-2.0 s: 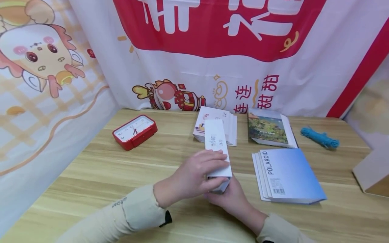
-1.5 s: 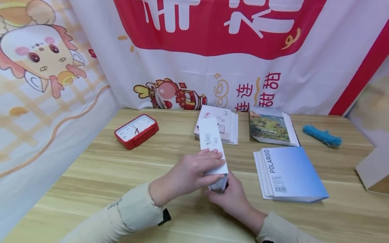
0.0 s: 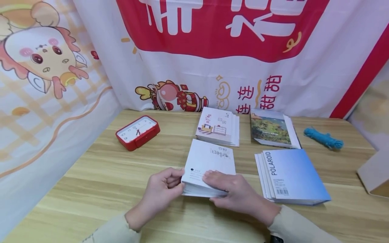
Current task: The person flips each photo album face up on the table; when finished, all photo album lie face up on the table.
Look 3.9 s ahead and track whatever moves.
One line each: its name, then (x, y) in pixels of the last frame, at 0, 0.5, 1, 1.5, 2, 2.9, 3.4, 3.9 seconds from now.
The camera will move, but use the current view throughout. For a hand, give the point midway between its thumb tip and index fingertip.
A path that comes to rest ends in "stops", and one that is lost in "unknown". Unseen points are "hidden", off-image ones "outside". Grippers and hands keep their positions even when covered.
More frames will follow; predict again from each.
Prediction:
left hand: (183, 178) (184, 182) (183, 184) (185, 180) (212, 167) (293, 171) (315, 178) (320, 192)
right hand: (204, 188) (204, 192) (204, 191) (206, 186) (245, 168) (323, 166) (325, 180) (317, 188)

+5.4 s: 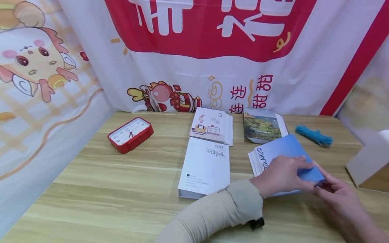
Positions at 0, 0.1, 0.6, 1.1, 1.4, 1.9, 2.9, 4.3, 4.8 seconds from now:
blue Polaroid photo album: (286, 164) (285, 164) (283, 159) (279, 159) (275, 158) (269, 159) (266, 156) (262, 157) (267, 162)
left hand: (312, 175) (311, 174) (303, 169) (287, 165) (279, 165) (264, 167) (277, 166) (272, 159) (259, 157)
right hand: (310, 175) (309, 174) (306, 170) (292, 170) (284, 170) (273, 169) (271, 164) (270, 169) (278, 168)

